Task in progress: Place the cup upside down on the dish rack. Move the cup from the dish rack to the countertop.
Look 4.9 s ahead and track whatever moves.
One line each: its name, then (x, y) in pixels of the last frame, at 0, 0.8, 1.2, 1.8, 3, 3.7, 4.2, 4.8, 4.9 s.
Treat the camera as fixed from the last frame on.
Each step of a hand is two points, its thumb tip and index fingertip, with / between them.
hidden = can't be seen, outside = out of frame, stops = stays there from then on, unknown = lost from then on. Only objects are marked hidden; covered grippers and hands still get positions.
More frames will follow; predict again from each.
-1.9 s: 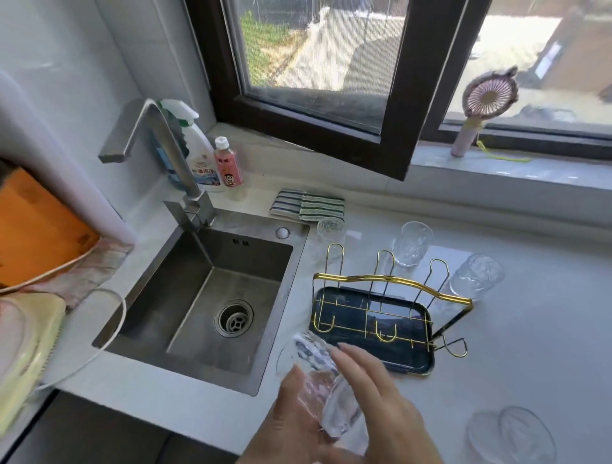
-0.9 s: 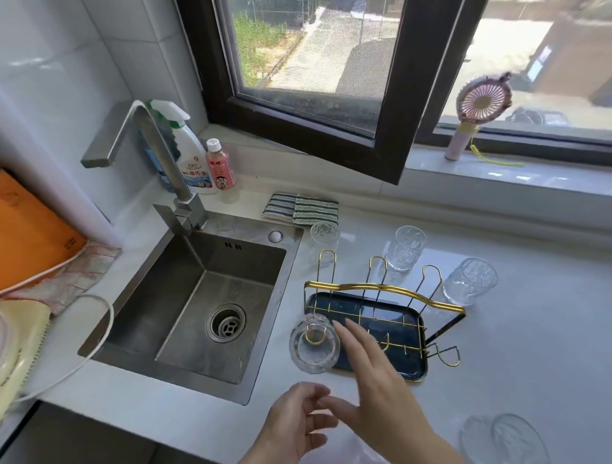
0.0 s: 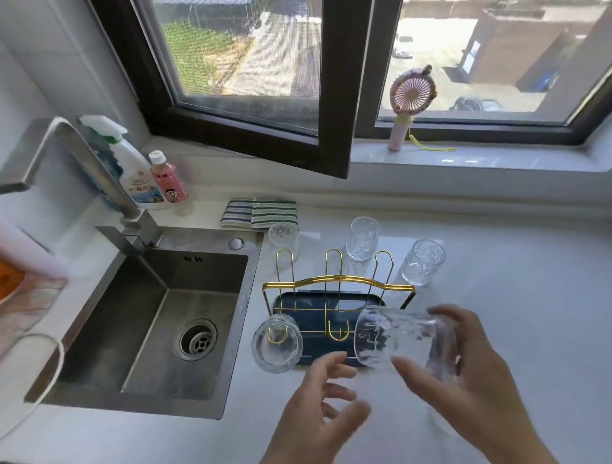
clear patterned drinking glass: (404, 342) (334, 331) stops
clear patterned drinking glass: (469, 403) (469, 403) (469, 403) (487, 364) (405, 335) stops
clear textured glass tumbler: (423, 262) (423, 262) (423, 262) (423, 262) (423, 262) (418, 219) (405, 235) (384, 264) (383, 271)
left hand: (371, 404)/(351, 353) (316, 400)/(336, 403) (335, 404)/(354, 415) (336, 412)/(348, 417) (335, 359)/(343, 359) (390, 262)/(369, 213) (390, 259)/(369, 211) (286, 243)/(268, 236) (273, 242)/(264, 241)
right hand: (395, 374)/(418, 317) (316, 359)/(340, 286) (475, 438)/(503, 371) (464, 406)/(495, 349) (421, 278)/(454, 266) (417, 246)/(425, 197) (400, 251)/(404, 204) (371, 269)/(377, 239) (389, 225)/(388, 228)

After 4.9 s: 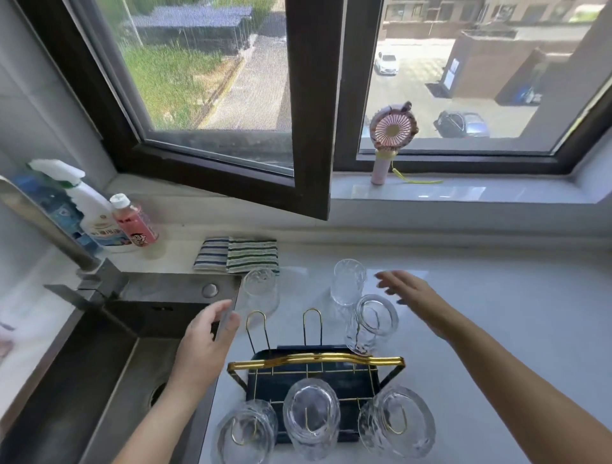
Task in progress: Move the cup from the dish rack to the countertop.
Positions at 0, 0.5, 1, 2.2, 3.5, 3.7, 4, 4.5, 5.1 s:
clear textured glass tumbler: (347, 282) (349, 277) (326, 266) (310, 324) (295, 345) stops
clear glass tumbler: (261, 291) (261, 291) (261, 291) (261, 291) (261, 276) (250, 270) (250, 303) (248, 328) (246, 332)
left hand: (238, 313)/(233, 300) (244, 301)/(240, 281) (338, 270)/(312, 239) (239, 294)/(243, 307) (244, 322)/(238, 261) (183, 343)/(197, 292) (167, 341)/(193, 331) (169, 370)/(198, 357) (187, 430)/(212, 384)
right hand: (373, 280)/(373, 276) (344, 292)/(352, 263) (318, 298)/(325, 221) (294, 333)/(292, 287) (257, 258)/(274, 258) (231, 270)/(255, 229) (224, 316)/(234, 265) (239, 353)/(237, 301) (245, 306)/(258, 258)

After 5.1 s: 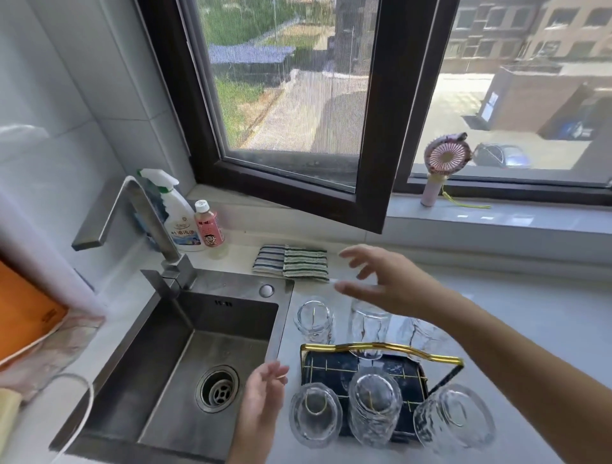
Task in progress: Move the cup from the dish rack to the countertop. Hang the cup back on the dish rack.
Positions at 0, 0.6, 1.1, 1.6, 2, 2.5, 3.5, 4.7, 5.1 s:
clear drinking glass: (316, 414) (315, 411) (317, 401) (316, 404) stops
left hand: (280, 388)/(284, 364) (339, 447)/(309, 385) (331, 437)/(309, 377) (334, 443)/(311, 384) (335, 443)/(310, 383) (337, 445)/(309, 382) outside/(332, 407) outside/(345, 411) outside/(424, 444)
right hand: (333, 289)/(335, 255) outside/(320, 387) (311, 438)/(318, 361) (308, 438)/(316, 362) (306, 437)/(317, 360) (306, 444)/(318, 359) (371, 436)/(380, 368) (376, 448)/(391, 359) (449, 463)/(464, 390)

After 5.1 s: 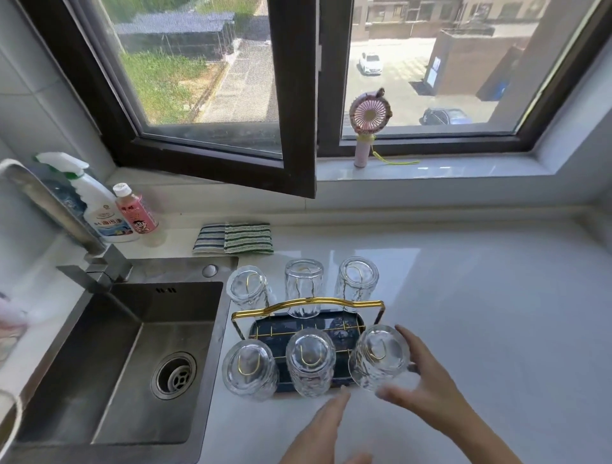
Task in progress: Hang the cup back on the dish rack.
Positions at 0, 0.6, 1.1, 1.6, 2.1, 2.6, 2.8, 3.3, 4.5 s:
clear textured glass tumbler: (304, 287) (304, 287) (304, 287) (304, 287) (304, 287) (304, 287) (304, 287) (304, 287) (301, 273)
left hand: (373, 446)/(353, 381) (391, 426)/(356, 349) (398, 429)/(357, 353) (379, 420)/(384, 388) (357, 283)/(344, 247) (359, 288)/(345, 256) (358, 289)/(346, 255) (355, 293)/(345, 254) (296, 288)/(290, 270)
right hand: (371, 393)/(387, 328) (361, 383)/(374, 334) (360, 385)/(373, 330) (403, 338)/(400, 323) (348, 304)/(352, 261) (345, 299)/(348, 263) (344, 301)/(348, 263) (343, 301)/(347, 262) (302, 303)/(307, 262)

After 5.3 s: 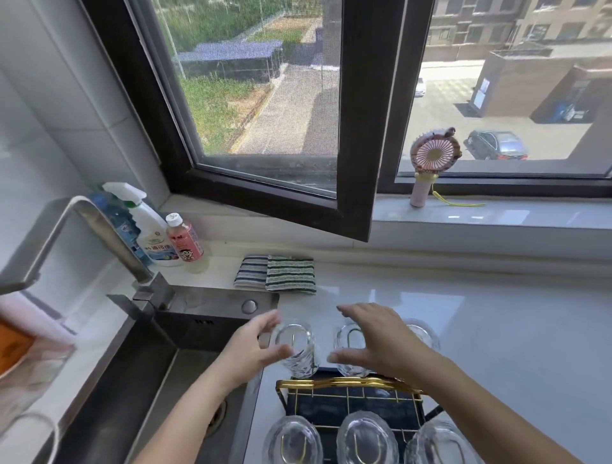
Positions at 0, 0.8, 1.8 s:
left hand: (299, 350)/(280, 310) (304, 372)/(301, 331) (303, 371)/(306, 329)
right hand: (326, 355)/(334, 300) (304, 359)/(309, 315) (305, 361)/(315, 320)

